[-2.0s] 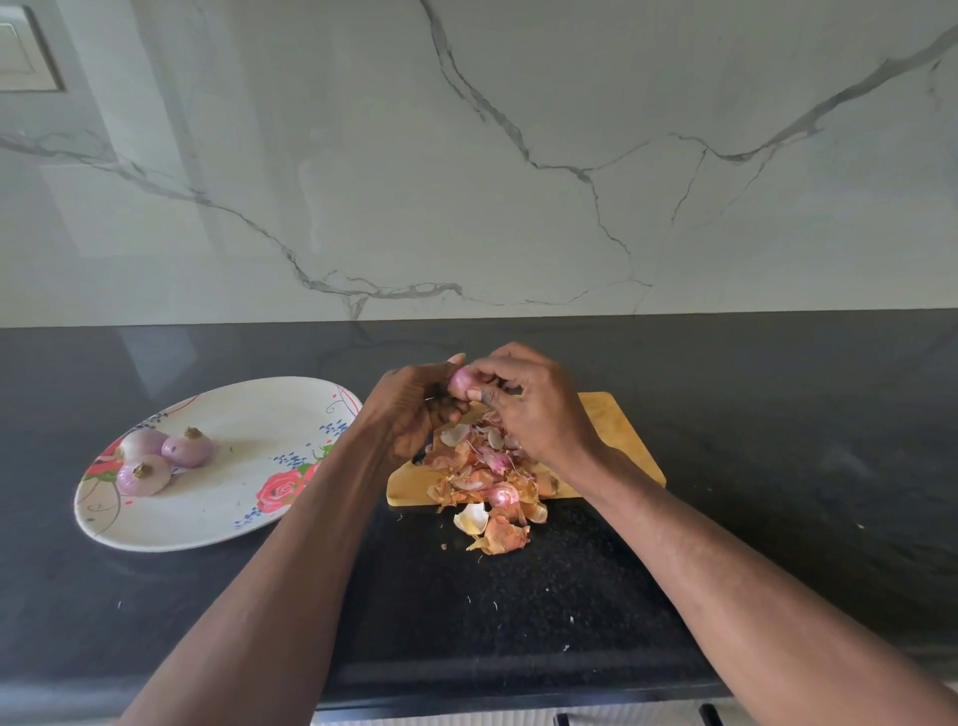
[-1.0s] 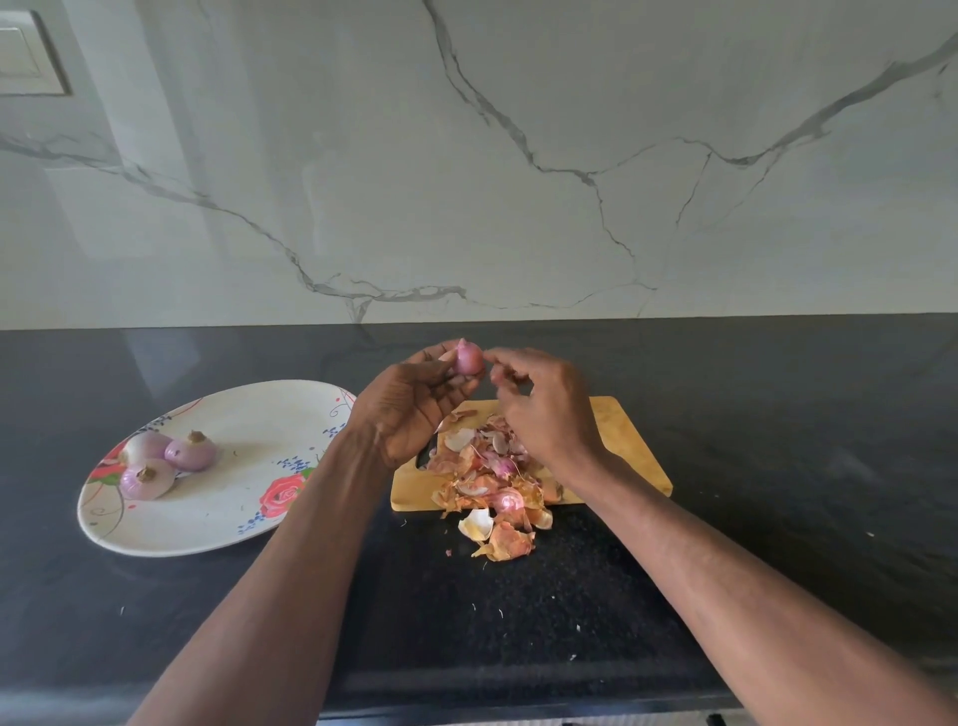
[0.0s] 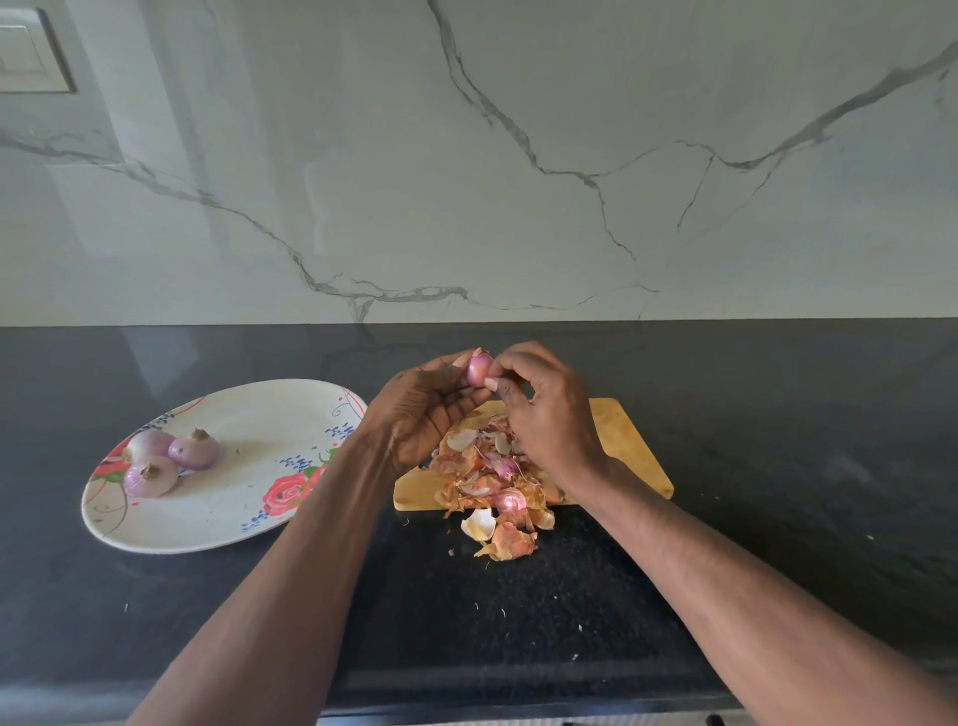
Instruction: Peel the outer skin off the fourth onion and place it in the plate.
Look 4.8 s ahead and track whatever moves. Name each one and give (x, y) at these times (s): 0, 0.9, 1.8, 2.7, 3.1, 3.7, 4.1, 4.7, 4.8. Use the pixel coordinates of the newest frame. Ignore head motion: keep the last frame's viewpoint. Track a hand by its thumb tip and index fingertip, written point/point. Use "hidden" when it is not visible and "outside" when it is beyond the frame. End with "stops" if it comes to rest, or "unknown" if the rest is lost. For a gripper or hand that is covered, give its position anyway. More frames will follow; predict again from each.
left hand: (468, 371)/(482, 361) (467, 376)/(481, 366) (463, 377)/(482, 369) (462, 366)/(468, 357) (473, 377)/(477, 364) (484, 380)/(487, 374) (475, 374)/(484, 364) (488, 379)/(490, 369) (484, 375)/(490, 368)
right hand: (494, 382)/(487, 367) (487, 385)/(484, 366) (499, 379)/(502, 360) (490, 393)/(505, 402) (493, 368)/(490, 379) (499, 378)/(504, 391) (497, 365)/(496, 375) (491, 370)/(503, 397) (495, 373)/(507, 397)

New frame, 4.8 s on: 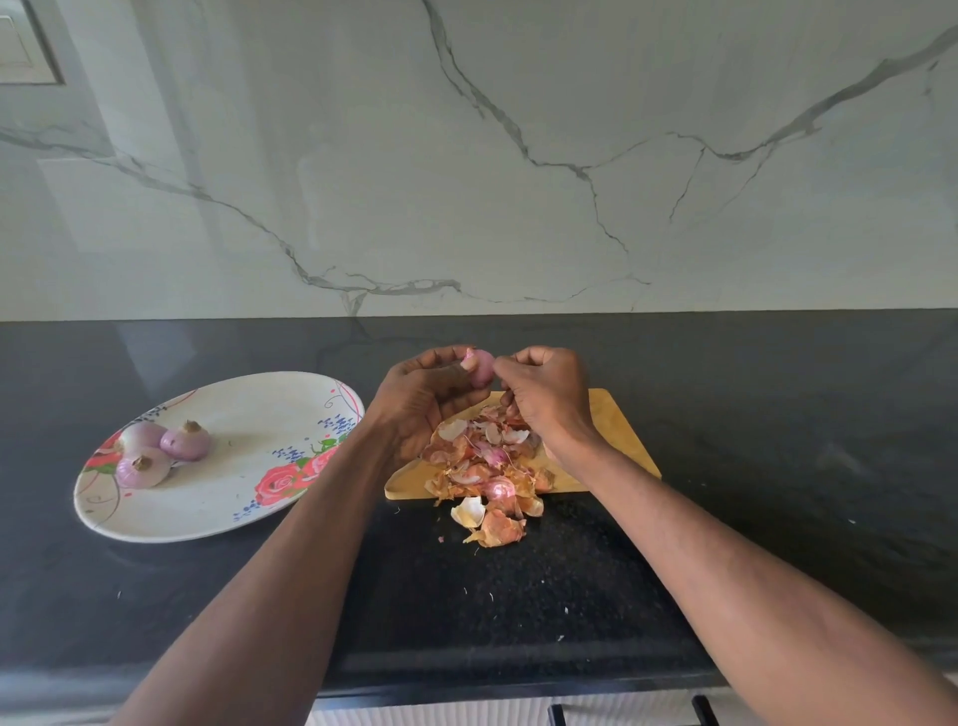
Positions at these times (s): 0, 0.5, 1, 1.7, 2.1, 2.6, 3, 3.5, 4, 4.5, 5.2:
small pink onion: (479, 367) (464, 360) (464, 369) (475, 364) (488, 347) (484, 361) (486, 354) (474, 357) (475, 351) (488, 356) (484, 358)
left hand: (474, 366)/(480, 359) (454, 355)/(464, 354) (460, 353)/(468, 371) (461, 356)/(476, 383) (468, 351)/(480, 338) (462, 358)/(471, 360) (470, 357)/(484, 352) (461, 356)/(478, 358) (457, 356)/(477, 345) (473, 355)/(482, 345) (464, 355)/(476, 352)
right hand: (485, 364)/(498, 388) (502, 354)/(495, 350) (473, 380)/(468, 352) (491, 357)/(485, 354) (498, 351)/(493, 328) (490, 358)/(487, 334) (498, 359)/(492, 339) (493, 360)/(486, 341) (492, 357)/(489, 352) (483, 365)/(490, 339) (479, 360)/(488, 337)

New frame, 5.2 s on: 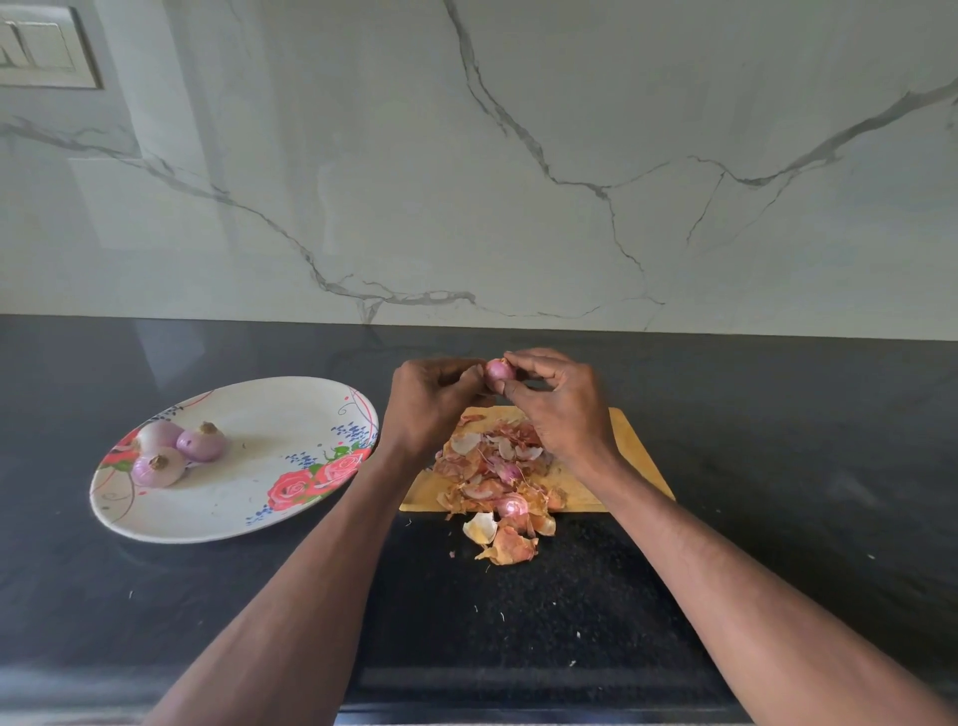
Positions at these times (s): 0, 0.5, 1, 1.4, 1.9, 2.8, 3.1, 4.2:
left hand: (481, 369)/(492, 366) (485, 368)/(486, 360) (484, 378)/(490, 379) (482, 379)/(486, 388) (469, 371)/(477, 374) (467, 377)/(475, 376) (469, 383)/(471, 364) (487, 369)/(495, 373)
right hand: (496, 374)/(505, 352) (500, 370)/(508, 351) (499, 379)/(505, 358) (497, 380)/(500, 366) (500, 372)/(509, 359) (515, 375)/(517, 349) (509, 379)/(517, 352) (500, 378)/(509, 356)

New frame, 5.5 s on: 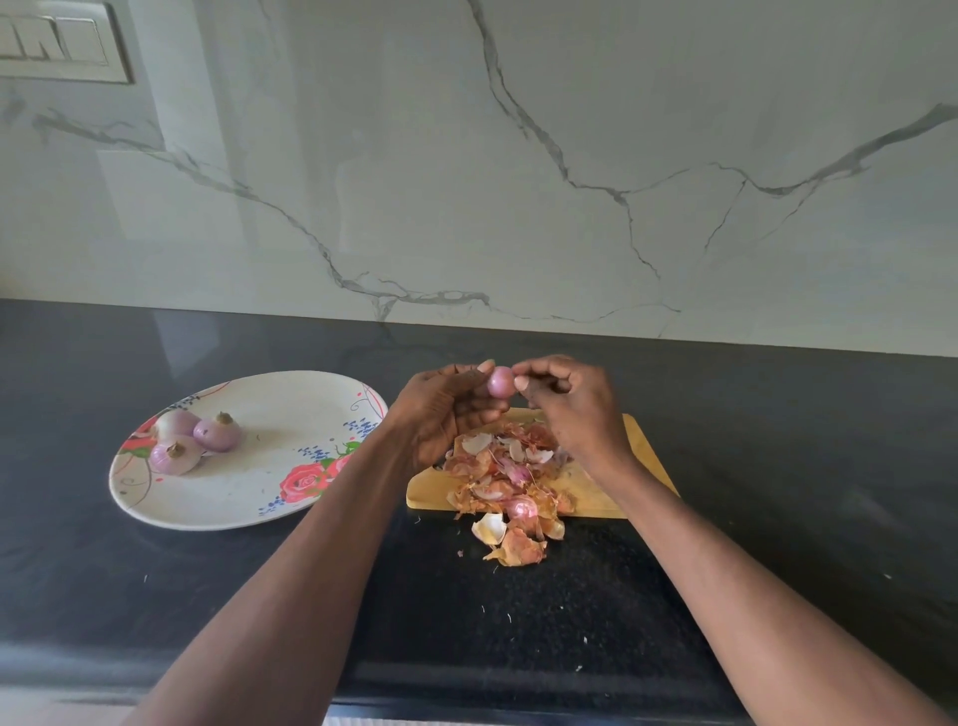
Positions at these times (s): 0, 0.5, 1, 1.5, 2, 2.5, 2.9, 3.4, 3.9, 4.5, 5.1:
right hand: (516, 383)/(511, 369) (505, 398)/(502, 381) (505, 393)/(505, 372) (520, 394)/(518, 400) (516, 391)/(514, 394) (516, 383)/(512, 377) (510, 393)/(508, 391) (516, 392)/(517, 383) (510, 384)/(509, 373) (525, 392)/(522, 395) (513, 392)/(508, 391)

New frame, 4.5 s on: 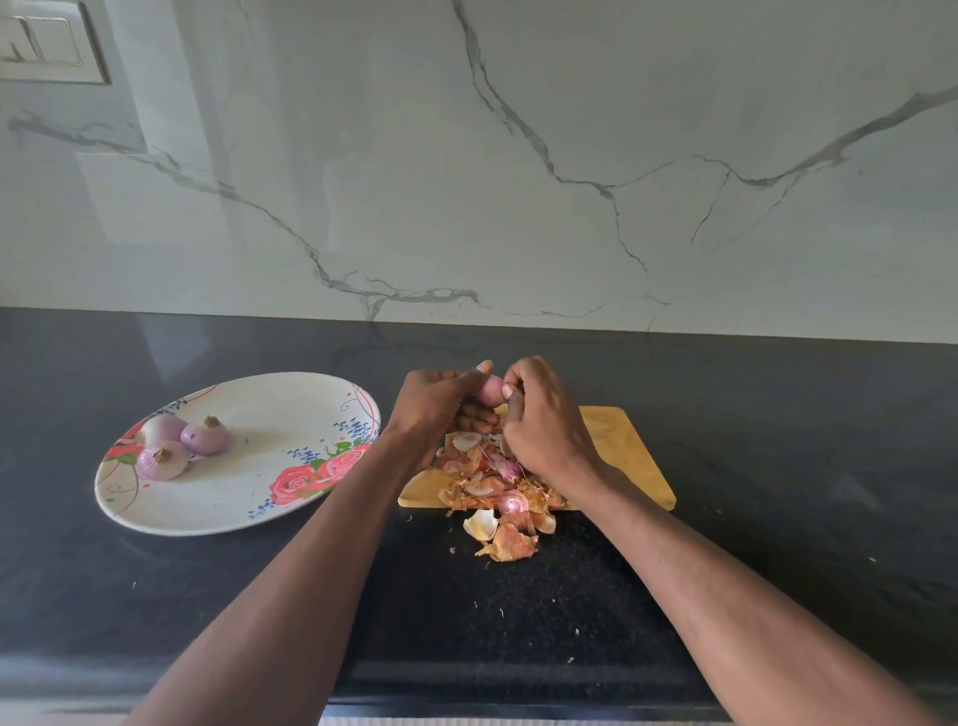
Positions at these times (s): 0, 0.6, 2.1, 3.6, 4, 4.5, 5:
small pink onion: (491, 391) (478, 379) (485, 386) (488, 378) (465, 364) (467, 362) (490, 381)
left hand: (490, 367)/(492, 394) (475, 357)/(481, 387) (483, 367)/(488, 386) (481, 369)/(493, 374) (455, 364)/(477, 361) (458, 355)/(479, 348) (493, 363)/(501, 373)
right hand: (515, 388)/(511, 391) (502, 388)/(497, 387) (489, 388)/(485, 379) (516, 379)/(510, 387) (523, 386)/(514, 379) (510, 374)/(507, 359) (502, 373)/(497, 373)

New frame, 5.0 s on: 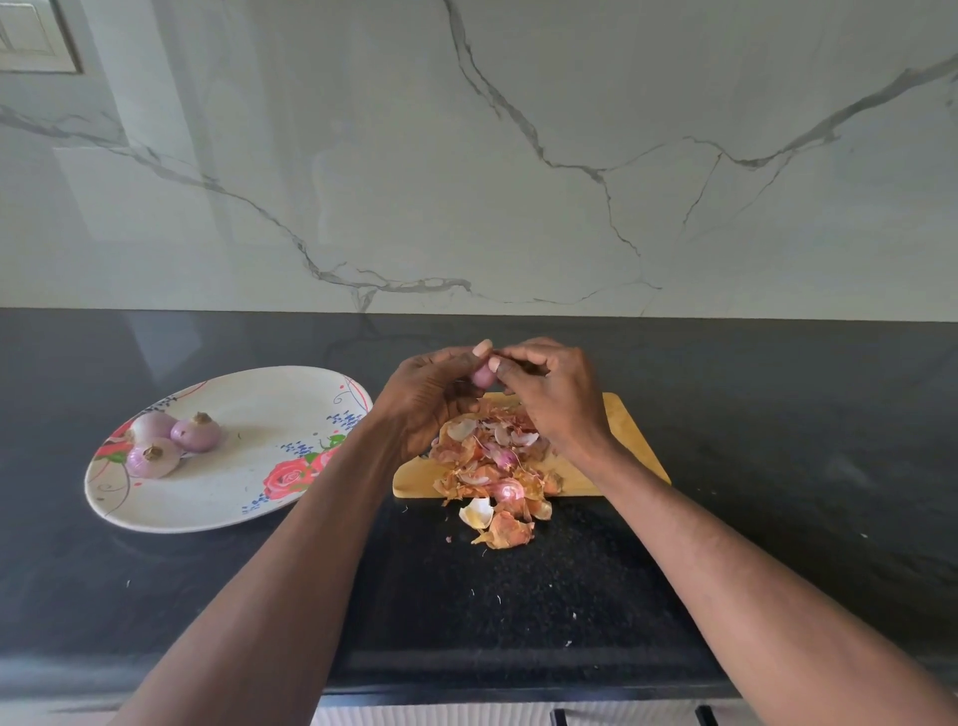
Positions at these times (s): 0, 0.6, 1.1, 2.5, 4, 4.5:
left hand: (486, 351)/(494, 361) (488, 350)/(502, 381) (493, 361)/(506, 391) (470, 359)/(486, 343) (488, 363)/(498, 351) (479, 358)/(487, 348)
right hand: (495, 362)/(490, 361) (508, 368)/(519, 389) (488, 365)/(518, 400) (536, 364)/(531, 377) (499, 353)/(506, 375) (519, 354)/(523, 386)

